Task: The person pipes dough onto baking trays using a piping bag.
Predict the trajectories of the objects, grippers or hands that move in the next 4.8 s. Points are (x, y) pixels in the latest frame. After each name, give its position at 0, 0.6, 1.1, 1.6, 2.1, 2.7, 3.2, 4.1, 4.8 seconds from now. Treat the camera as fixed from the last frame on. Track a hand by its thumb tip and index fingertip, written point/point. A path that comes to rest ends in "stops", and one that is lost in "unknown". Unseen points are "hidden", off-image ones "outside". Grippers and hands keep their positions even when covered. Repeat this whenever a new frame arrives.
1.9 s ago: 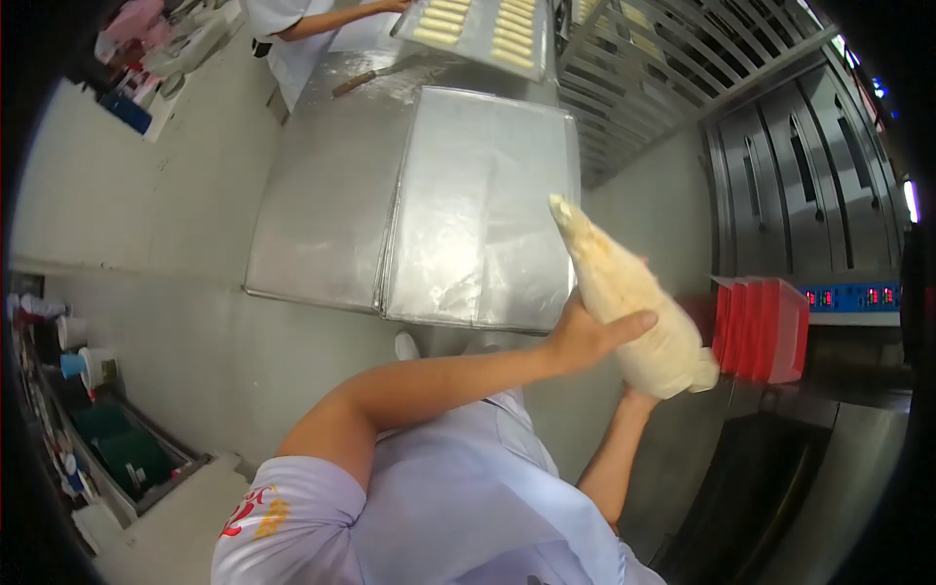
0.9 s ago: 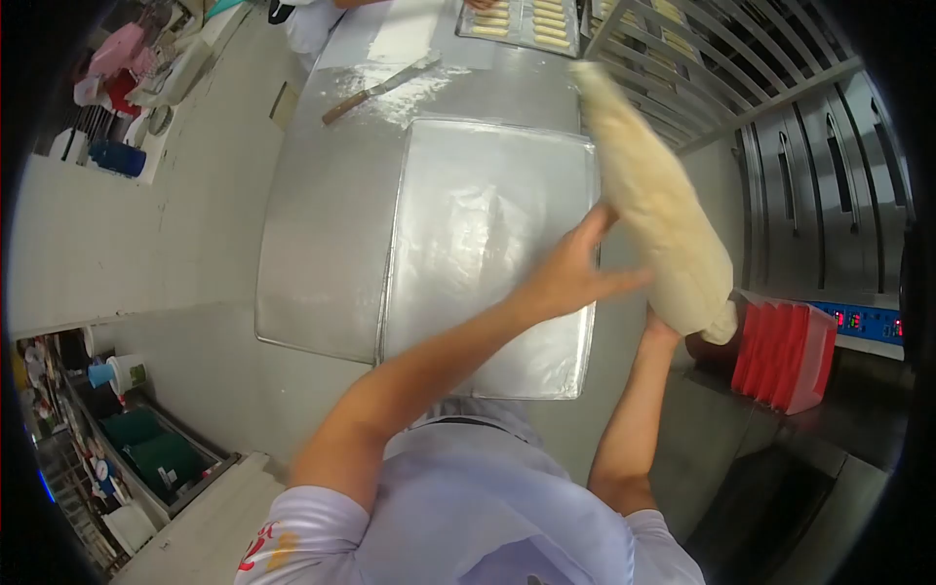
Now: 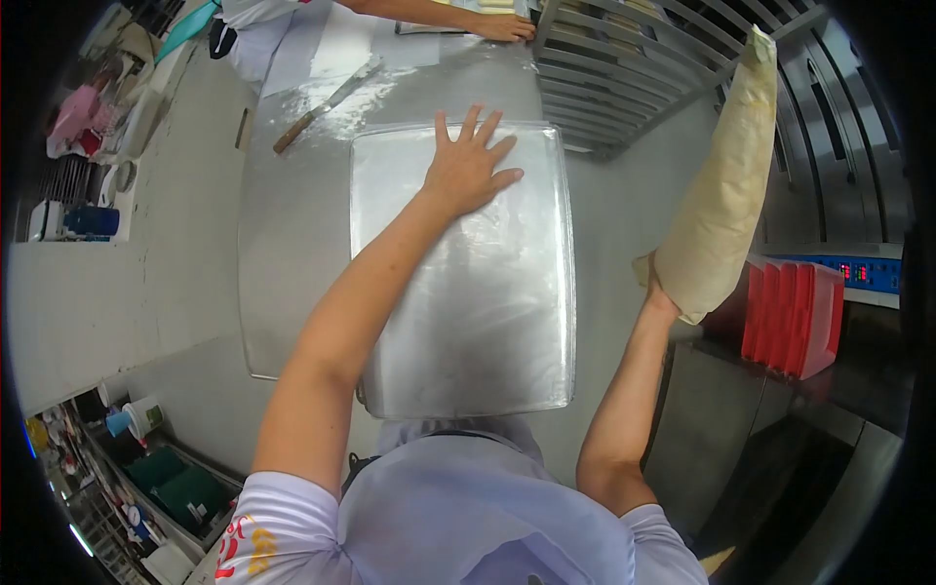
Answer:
cream cloth piping bag: (722, 197) (638, 170) (560, 134) (556, 135) (598, 148) (565, 164) (605, 179) (602, 202) (570, 228)
left hand: (517, 174)/(510, 139) (607, 137)/(601, 115) (440, 107)/(483, 99) (438, 116)/(482, 108) (485, 118)/(528, 113) (439, 143)/(483, 134) (489, 144)/(534, 140) (482, 172)/(528, 165) (445, 211)/(493, 195)
right hand: (702, 267)/(695, 248) (720, 220)/(721, 196) (697, 119)/(682, 126) (672, 102)/(656, 109) (708, 125)/(692, 118) (686, 136)/(664, 130) (723, 161)/(704, 153) (712, 178)/(694, 177) (695, 188)/(678, 193)

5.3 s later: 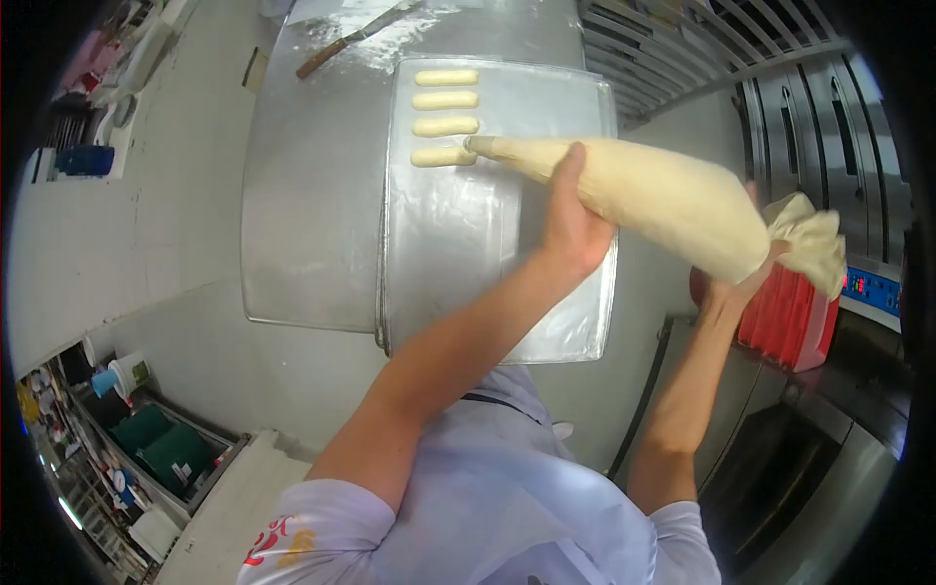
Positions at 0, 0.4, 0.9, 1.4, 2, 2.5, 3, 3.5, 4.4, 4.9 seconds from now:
cream cloth piping bag: (665, 199) (635, 214) (641, 213) (645, 248) (647, 259) (634, 288) (639, 285) (641, 310) (635, 337) (614, 373)
left hand: (579, 150)/(609, 141) (515, 166)/(556, 162) (529, 168)/(566, 166) (535, 196)/(571, 195) (543, 211)/(583, 211) (519, 241)/(560, 236) unknown
right hand: (778, 229)/(754, 200) (745, 223)/(724, 199) (745, 219)/(731, 211) (756, 262)/(743, 251) (750, 259)/(737, 260) (744, 289)/(729, 292) (738, 284)/(725, 291) (737, 329)/(724, 301) (729, 332)/(720, 325) (714, 373)/(706, 363)

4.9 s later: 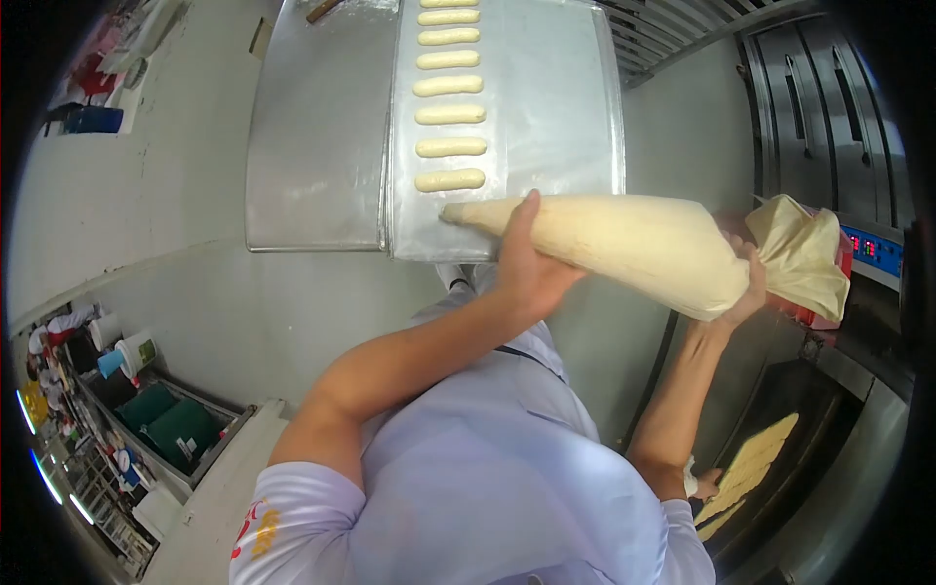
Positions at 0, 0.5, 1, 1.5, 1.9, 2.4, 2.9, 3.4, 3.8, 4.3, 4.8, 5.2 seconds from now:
cream cloth piping bag: (643, 246) (631, 254) (657, 272) (715, 93) (695, 45) (690, 39) (714, 62) (695, 60) (714, 75) (696, 94) (722, 103) (713, 111)
left hand: (533, 191)/(579, 196) (528, 205)/(568, 211) (584, 228)/(615, 226) (686, 58)/(678, 38) outside/(642, 6) outside/(633, 7) (646, 9)/(669, 22) (612, 16)/(636, 25) (645, 27)/(669, 39) unknown
right hand: (752, 255)/(741, 243) (732, 249)/(722, 245) (766, 318)/(742, 268) (791, 144)/(777, 116) (765, 63)/(754, 52) (753, 45)/(743, 37) (781, 84)/(773, 74) (761, 68)/(754, 63) (778, 86)/(770, 81) (770, 97)/(762, 93) (789, 113)/(782, 111) (789, 125)/(779, 118)

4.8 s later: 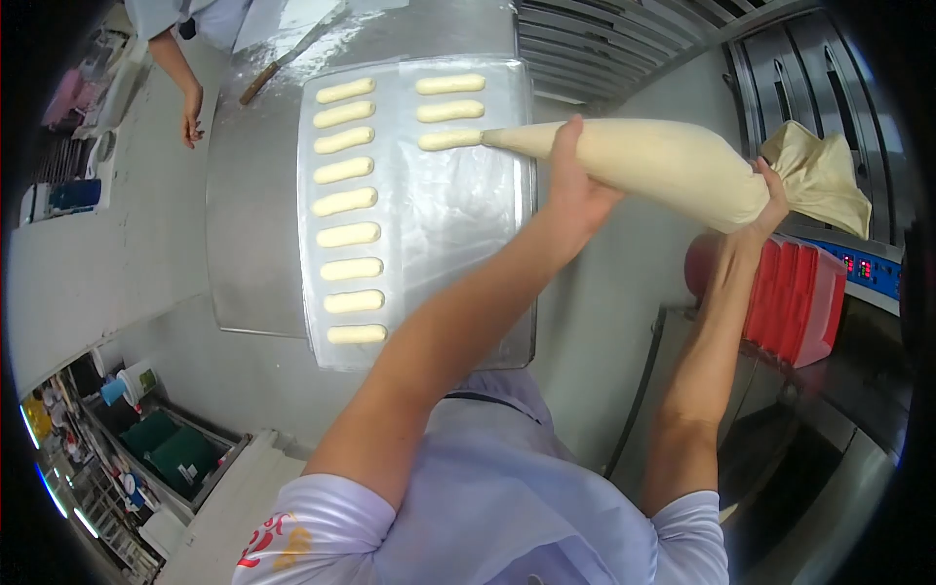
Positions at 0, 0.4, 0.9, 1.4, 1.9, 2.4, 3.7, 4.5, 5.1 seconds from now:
cream cloth piping bag: (670, 165) (650, 186) (663, 197) (651, 226) (655, 233) (662, 252) (664, 292) (638, 307) (657, 322)
left hand: (573, 118)/(611, 121) (548, 136)/(586, 135) (565, 153)/(604, 156) (543, 183)/(579, 180) (554, 190)/(585, 193) (602, 216)/(620, 212) (586, 252)/(615, 251) (543, 276)/(578, 267) (621, 342)/(623, 313)
right hand: (765, 164)/(755, 162) (761, 186)/(747, 179) (758, 193)/(748, 194) (756, 223)/(745, 217) (750, 223)/(741, 225) (756, 278)/(743, 243) (756, 301)/(747, 287) (729, 295)/(721, 288) (718, 340)/(714, 314)

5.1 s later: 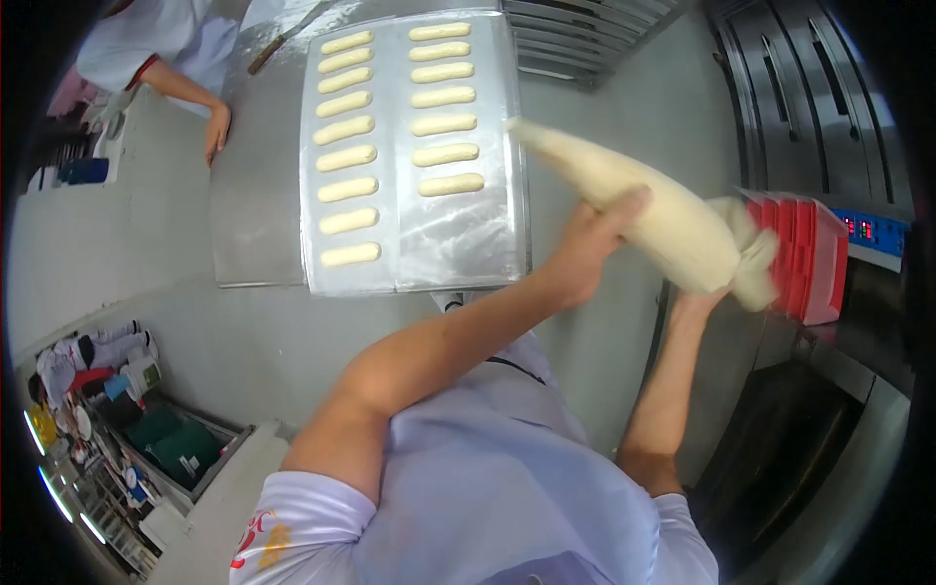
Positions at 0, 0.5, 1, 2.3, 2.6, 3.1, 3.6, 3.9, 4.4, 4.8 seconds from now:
cream cloth piping bag: (655, 214) (643, 218) (649, 241) (639, 242) (661, 252) (627, 274) (634, 276) (650, 286) (629, 356) (603, 429)
left hand: (615, 195)/(615, 190) (506, 334)/(499, 276) (560, 207)/(583, 212) (540, 204)/(565, 207) (568, 210)/(592, 214) (528, 234)/(558, 235) (543, 236)/(571, 239) (571, 242)/(595, 247) (631, 415)/(633, 324) (602, 477)/(620, 404)
right hand: (724, 245)/(716, 223) (639, 253)/(651, 237) (744, 276)/(734, 244) (740, 224)/(731, 241) (760, 240)/(749, 242) (734, 253)/(725, 275) (735, 253)/(726, 278) (749, 271)/(738, 288) unknown

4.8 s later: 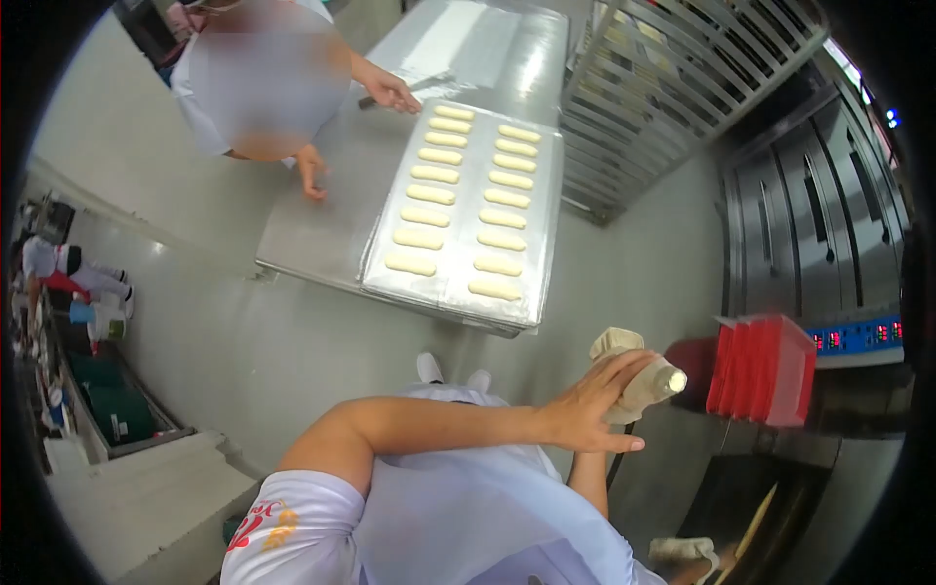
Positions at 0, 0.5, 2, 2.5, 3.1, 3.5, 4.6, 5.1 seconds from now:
cream cloth piping bag: (638, 383) (618, 373) (604, 231) (586, 140) (564, 123) (566, 125) (561, 135) (585, 146)
left hand: (635, 442)/(652, 353) (619, 427)/(625, 343) (618, 214)/(609, 178) (557, 115)/(552, 103) (499, 99)/(519, 106) (503, 102)/(524, 108) (501, 110)/(522, 113) (525, 118)/(544, 121)

